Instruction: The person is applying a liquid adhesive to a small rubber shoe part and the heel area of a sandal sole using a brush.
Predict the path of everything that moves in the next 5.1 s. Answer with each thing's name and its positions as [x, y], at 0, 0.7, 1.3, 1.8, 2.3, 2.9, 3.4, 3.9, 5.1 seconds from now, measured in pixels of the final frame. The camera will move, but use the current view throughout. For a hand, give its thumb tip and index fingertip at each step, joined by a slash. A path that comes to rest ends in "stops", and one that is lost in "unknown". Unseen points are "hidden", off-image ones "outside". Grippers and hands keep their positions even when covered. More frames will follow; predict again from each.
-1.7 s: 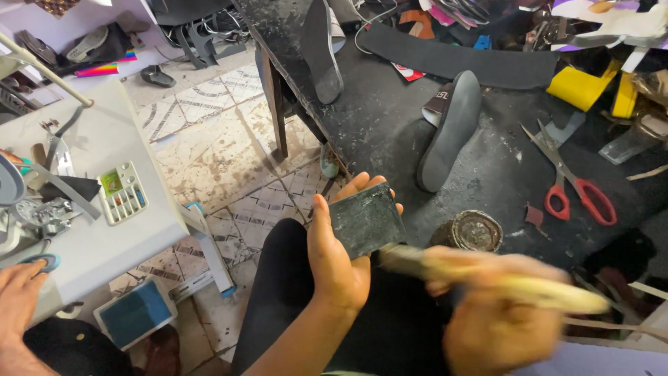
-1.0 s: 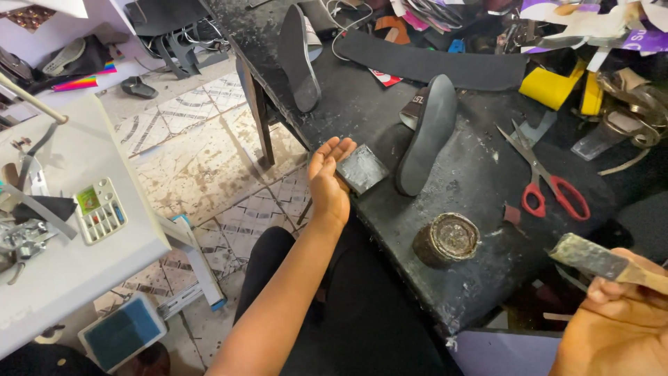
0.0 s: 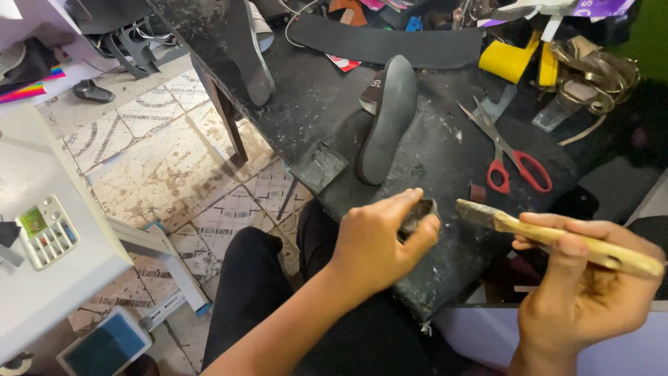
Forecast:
small dark square rubber piece: [318, 166] [318, 166] [318, 166] [318, 166] [318, 166] [318, 166] [307, 194] [305, 201] [312, 233]
wooden-handled glue brush: [553, 237] [430, 217] [478, 212] [489, 233] [527, 217] [587, 193] [495, 199] [460, 209] [462, 265]
round crusty glue tin lid: [417, 215] [405, 203] [402, 206] [404, 202] [399, 235] [370, 246] stops
left hand: [433, 220]/[418, 190] [400, 190]/[416, 184] [406, 194]/[424, 189] [410, 200]/[427, 190] [432, 250]/[431, 199] [291, 160]/[291, 162] [291, 215]/[305, 202] [249, 188]/[311, 181] [228, 204]/[307, 188]
right hand: [570, 235]/[579, 231] [416, 224]/[425, 212] [501, 182]/[499, 183] [515, 199]/[506, 210] unknown

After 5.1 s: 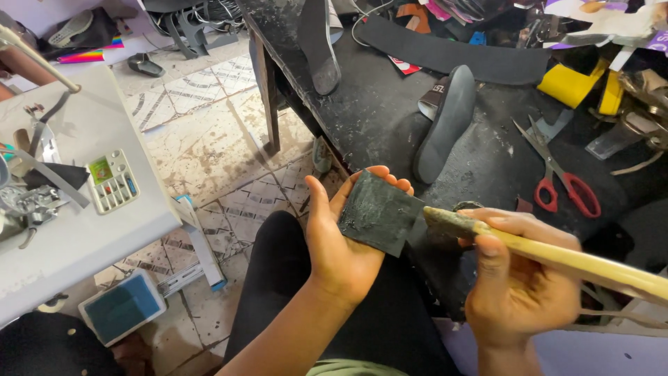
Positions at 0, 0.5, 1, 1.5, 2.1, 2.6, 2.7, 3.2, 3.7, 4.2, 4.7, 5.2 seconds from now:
small dark square rubber piece: [380, 213] [376, 216] [374, 216] [371, 220] [373, 216] [369, 215] [373, 215] [373, 214] [367, 214] [371, 216] [376, 223] [372, 223]
wooden-handled glue brush: [548, 254] [459, 285] [471, 235] [439, 277] [449, 252] [460, 233] [452, 236] [453, 235] [514, 226] [451, 271] [462, 250] [527, 229]
left hand: [303, 175]/[381, 170] [300, 176]/[376, 175] [300, 176]/[380, 178] [299, 182]/[373, 181] [302, 188]/[367, 179] [305, 195]/[363, 180] [310, 196]/[366, 182] [318, 200]/[365, 181] [305, 197]/[350, 161] [298, 194]/[364, 179] [303, 196]/[373, 186] [300, 193]/[368, 183]
right hand: [485, 229]/[505, 216] [408, 255]/[423, 240] [417, 232]/[432, 226] [397, 257]/[418, 254] [403, 240]/[418, 237] [411, 227]/[428, 227] [409, 226]/[425, 226] [407, 227]/[422, 225] [458, 221]/[466, 220] [408, 251]/[421, 235] [411, 236]/[424, 226] [483, 219]/[488, 216]

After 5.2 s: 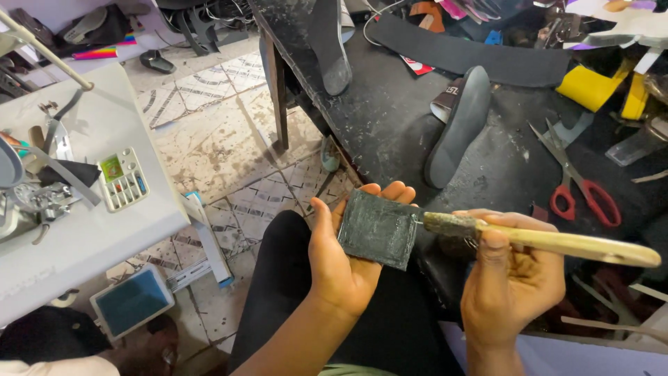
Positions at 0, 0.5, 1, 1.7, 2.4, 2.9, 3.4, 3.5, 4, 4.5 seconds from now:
small dark square rubber piece: [379, 229] [382, 232] [387, 238] [387, 239] [394, 239] stops
wooden-handled glue brush: [538, 239] [509, 251] [501, 227] [475, 244] [484, 268] [499, 257] [503, 242] [515, 229] [503, 238] [580, 234]
left hand: [307, 196]/[375, 187] [307, 205]/[378, 191] [317, 221]/[380, 203] [322, 221]/[383, 204] [320, 206]/[389, 199] [325, 205]/[394, 203] [327, 209]/[395, 205] [329, 210]/[396, 206] [333, 216]/[396, 208] [328, 210]/[391, 201]
right hand: [493, 227]/[497, 224] [446, 231]/[463, 225] [443, 210]/[458, 211] [433, 220]/[447, 221] [432, 249]/[448, 236] [446, 238]/[461, 230] [448, 228]/[464, 227] [457, 219]/[472, 220] [455, 218]/[475, 219] [545, 222]/[540, 223]

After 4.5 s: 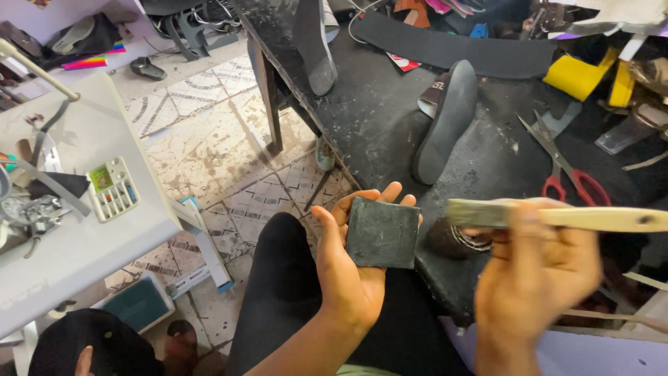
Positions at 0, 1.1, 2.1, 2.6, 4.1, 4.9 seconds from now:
small dark square rubber piece: [382, 233] [372, 226] [385, 229] [385, 237] [383, 228] [387, 246]
wooden-handled glue brush: [558, 217] [427, 250] [463, 235] [431, 228] [565, 239] [433, 289]
left hand: [311, 207]/[374, 195] [316, 200]/[366, 191] [317, 197]/[386, 192] [314, 203]/[398, 201] [324, 194]/[386, 176] [327, 196]/[404, 185]
right hand: [524, 208]/[519, 209] [393, 239]/[407, 236] [408, 232]/[418, 225] [390, 239]/[400, 232] [497, 226]/[506, 222] [394, 270]/[402, 247]

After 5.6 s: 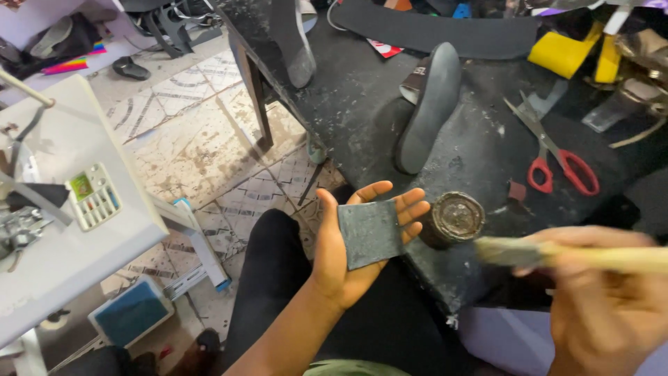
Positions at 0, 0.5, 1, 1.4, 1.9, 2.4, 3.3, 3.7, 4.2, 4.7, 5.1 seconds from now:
small dark square rubber piece: [371, 233] [368, 228] [415, 242] [423, 244] [426, 252] [420, 252] [408, 252] [403, 252] [394, 252] [390, 254] [387, 248]
wooden-handled glue brush: [574, 257] [555, 241] [474, 298] [445, 307] [516, 318] [456, 301] [533, 276] [475, 279] [463, 297] [457, 278] [534, 263]
left hand: [313, 188]/[388, 185] [310, 185]/[386, 177] [353, 188]/[429, 178] [364, 187]/[444, 188] [374, 190]/[453, 195] [367, 193]/[446, 199] [356, 194]/[428, 194] [370, 196]/[433, 199] [376, 200]/[428, 199] [374, 198]/[425, 195] [341, 191]/[413, 188]
right hand: [532, 272]/[532, 269] [563, 236]/[546, 238] [470, 287]/[485, 271] [440, 308]/[458, 301] [470, 314]/[483, 301] [438, 275]/[455, 269] [505, 267]/[516, 252] [425, 275]/[462, 251] [399, 276]/[429, 256] [410, 267]/[447, 251] [517, 264]/[539, 263]

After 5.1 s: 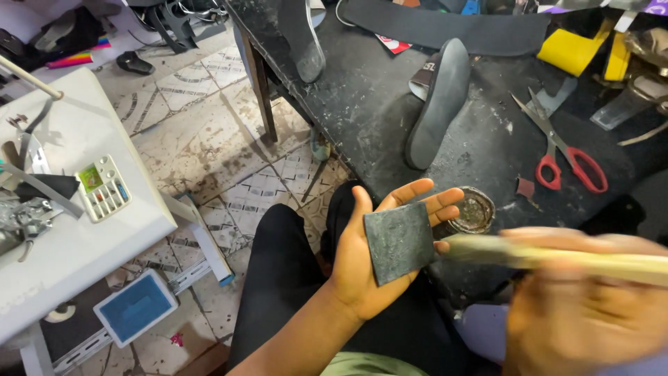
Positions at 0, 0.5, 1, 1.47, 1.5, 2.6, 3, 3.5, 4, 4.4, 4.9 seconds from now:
small dark square rubber piece: [399, 242] [386, 239] [379, 240] [373, 239] [373, 238] [375, 240] [375, 237] [367, 229] [358, 221] [372, 234] [372, 237]
wooden-handled glue brush: [553, 258] [525, 244] [506, 289] [441, 285] [442, 286] [454, 270] [464, 267] [487, 287] [569, 274] [493, 266] [472, 260]
left hand: [353, 184]/[426, 181] [316, 186]/[413, 169] [298, 190]/[407, 167] [297, 186]/[402, 170] [297, 186]/[402, 171] [296, 185]/[396, 164] [298, 183]/[397, 163] [292, 178]/[388, 157] [278, 175]/[375, 149] [295, 183]/[392, 156] [298, 190]/[391, 159]
right hand: [536, 259]/[558, 258] [538, 236]/[527, 237] [479, 267]/[500, 258] [423, 275]/[431, 265] [424, 276]/[431, 267] [455, 251]/[463, 269] [458, 250]/[463, 259] [468, 274]/[464, 276] [565, 273]/[555, 275] [477, 245]/[492, 242] [433, 233]/[450, 231]

